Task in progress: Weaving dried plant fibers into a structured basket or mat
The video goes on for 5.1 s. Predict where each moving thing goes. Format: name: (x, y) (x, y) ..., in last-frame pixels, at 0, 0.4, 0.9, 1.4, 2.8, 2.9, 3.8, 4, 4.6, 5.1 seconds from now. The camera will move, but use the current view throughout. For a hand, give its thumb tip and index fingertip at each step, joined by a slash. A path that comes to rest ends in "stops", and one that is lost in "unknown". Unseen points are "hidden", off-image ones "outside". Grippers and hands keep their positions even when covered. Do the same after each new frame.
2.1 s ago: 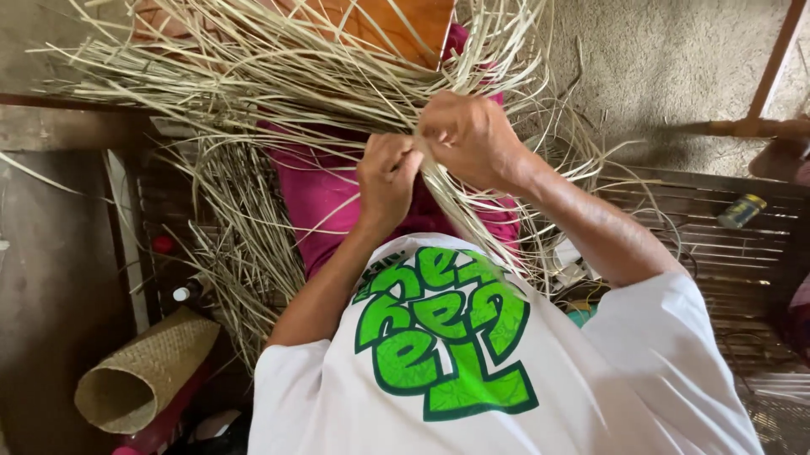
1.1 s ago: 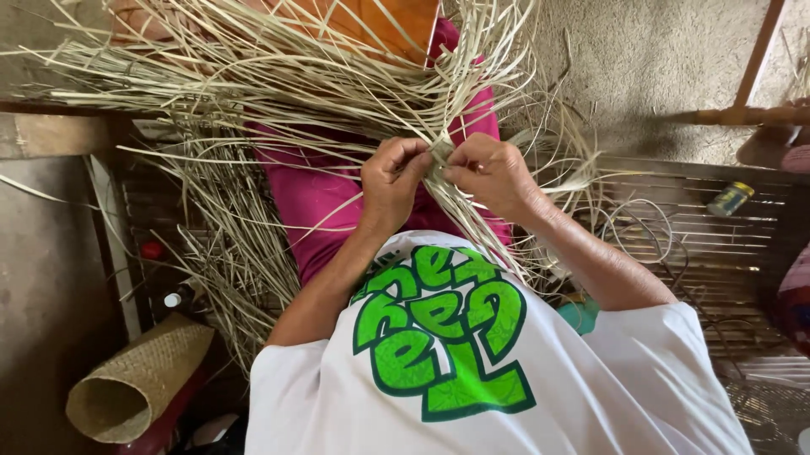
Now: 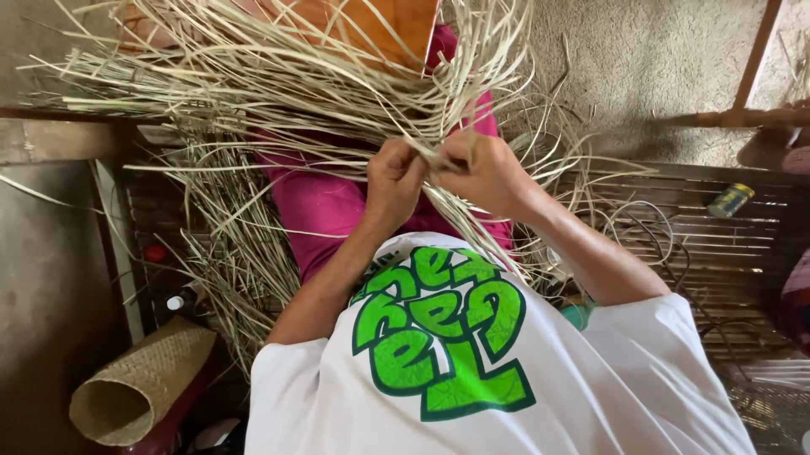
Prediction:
left hand: (426, 156)/(428, 161) (434, 156)/(427, 168) (435, 162)/(428, 162) (430, 160)/(421, 166) (417, 152)/(428, 138) (412, 150)/(416, 145) (414, 145)/(415, 153) (416, 145)/(421, 153) (422, 143)/(419, 150) (277, 47)/(273, 44)
right hand: (437, 184)/(439, 173) (449, 176)/(448, 183) (441, 153)/(421, 153) (416, 133)/(428, 141) (438, 137)/(449, 153) (454, 129)/(447, 132) (433, 162)/(441, 165) (456, 198)/(495, 144) (448, 195)/(452, 194) (446, 204)/(453, 203)

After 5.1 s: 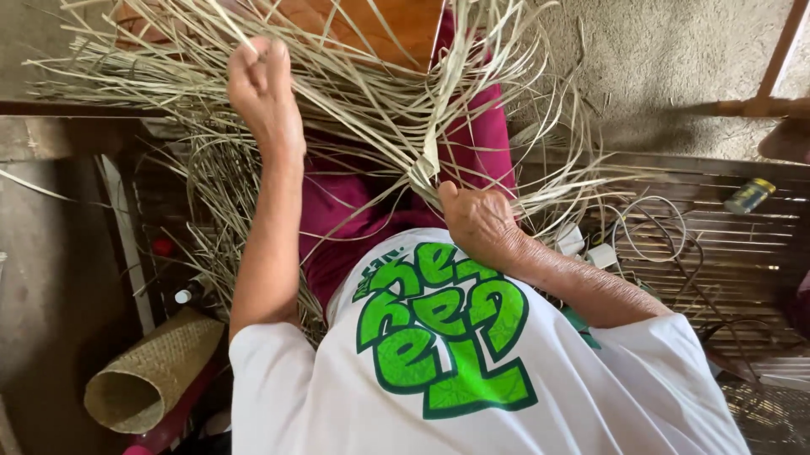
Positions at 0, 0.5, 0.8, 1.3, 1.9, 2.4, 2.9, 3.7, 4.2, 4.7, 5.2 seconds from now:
left hand: (280, 49)/(275, 46) (423, 161)/(413, 153) (421, 160)/(404, 152) (417, 155)/(403, 153) (404, 148)/(395, 135) (396, 169)/(388, 169) (398, 170)/(396, 167) (414, 166)/(411, 162) (416, 163)/(412, 162) (413, 159)/(410, 165) (420, 157)/(420, 153)
right hand: (450, 205)/(456, 204) (440, 200)/(445, 209) (423, 166)/(415, 150) (372, 249)/(371, 251) (410, 184)/(418, 178) (404, 177)/(419, 183) (410, 174)/(425, 168) (412, 141)/(417, 131) (407, 152)/(415, 152) (412, 136)/(422, 145) (429, 164)/(420, 139)

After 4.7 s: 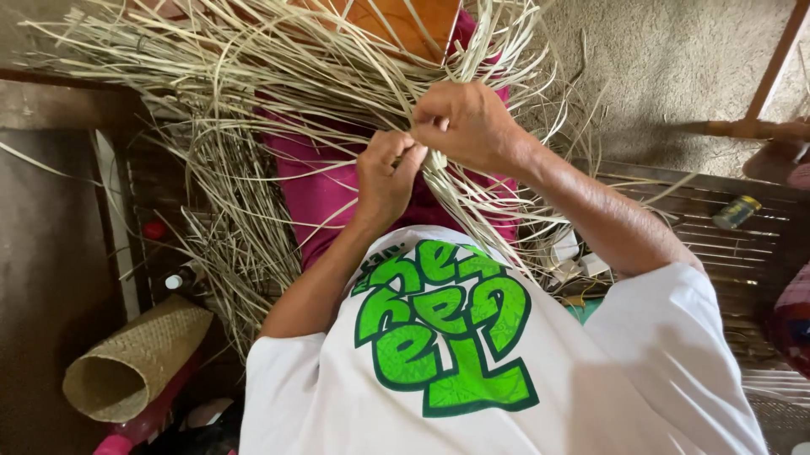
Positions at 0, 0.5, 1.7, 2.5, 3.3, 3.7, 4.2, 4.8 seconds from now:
left hand: (419, 149)/(416, 155) (426, 147)/(426, 144) (441, 151)/(439, 148) (440, 153)/(435, 153) (436, 151)/(429, 156) (437, 153)/(432, 163) (431, 157)/(430, 161) (430, 145)/(433, 157)
right hand: (419, 126)/(429, 135) (438, 153)/(430, 127) (453, 171)/(456, 169) (449, 135)/(433, 133) (452, 176)/(457, 181) (458, 170)/(461, 179) (452, 123)/(445, 115) (460, 159)/(462, 161)

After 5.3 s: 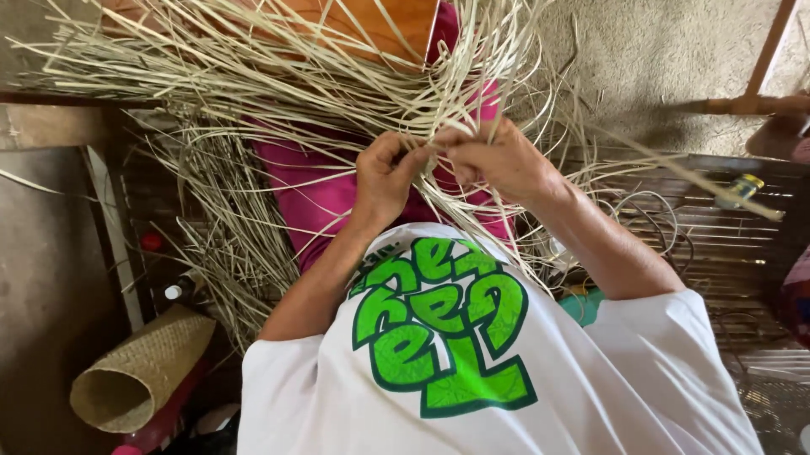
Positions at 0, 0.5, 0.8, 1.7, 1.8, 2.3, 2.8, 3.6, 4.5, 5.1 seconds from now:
partly woven straw piece with long loose strands: (430, 152) (421, 149) (422, 153) (420, 148) (422, 151) (420, 154) (417, 151) (414, 146) (417, 138) (416, 145)
left hand: (430, 157)/(427, 153) (408, 135)/(403, 160) (407, 144)/(412, 149) (414, 140)/(410, 149) (421, 143)/(415, 145) (363, 91)/(360, 106) (281, 90)/(277, 105) (408, 152)/(391, 139) (390, 144)/(384, 148) (396, 169)/(391, 160)
right hand: (451, 153)/(441, 150) (446, 138)/(446, 134) (428, 141)/(421, 136) (465, 273)/(496, 230) (447, 313)/(467, 313) (443, 193)/(449, 200) (435, 194)/(437, 195) (409, 190)/(428, 187) (378, 186)/(377, 170) (396, 180)/(412, 175)

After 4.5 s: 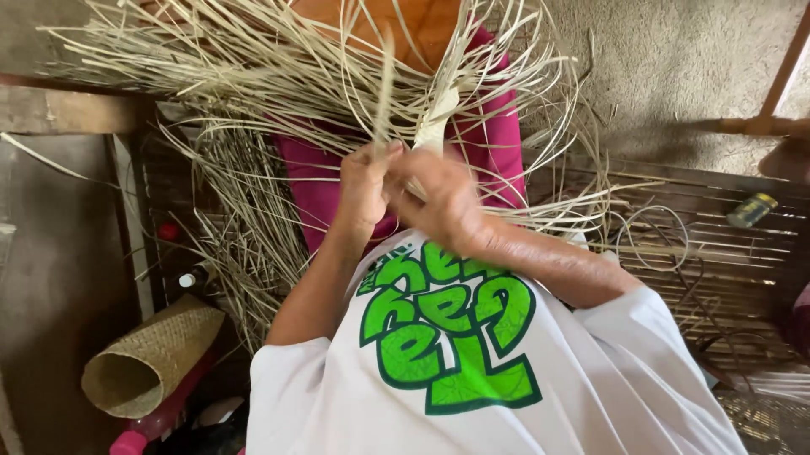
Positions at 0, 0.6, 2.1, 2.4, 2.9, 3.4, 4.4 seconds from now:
partly woven straw piece with long loose strands: (428, 139) (427, 146) (415, 163) (416, 163) (418, 162) (429, 161) (439, 163)
left hand: (400, 144)/(394, 148) (406, 169)/(402, 160) (411, 168)/(408, 169) (411, 161)/(412, 159) (411, 159)/(412, 155) (421, 159)/(426, 159) (432, 162)/(429, 152)
right hand: (388, 185)/(387, 169) (405, 180)/(421, 175) (404, 163)/(406, 155) (406, 158)/(415, 153) (414, 162)/(417, 161) (437, 169)/(442, 155) (472, 178)/(468, 184)

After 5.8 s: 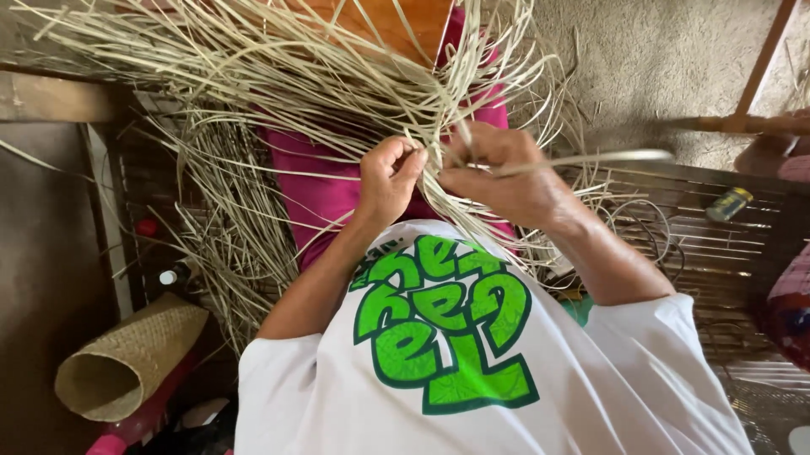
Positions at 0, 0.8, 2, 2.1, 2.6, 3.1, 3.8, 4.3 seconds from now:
left hand: (427, 156)/(423, 167) (428, 167)/(424, 164) (424, 159)/(422, 157) (432, 163)/(427, 158) (409, 150)/(396, 168) (407, 148)/(396, 161) (420, 139)/(418, 145) (375, 87)/(381, 94)
right hand: (442, 186)/(447, 182) (437, 132)/(418, 113) (445, 163)/(444, 163) (447, 146)/(439, 146) (424, 149)/(425, 144) (399, 132)/(405, 129) (474, 197)/(524, 123) (431, 196)/(442, 200)

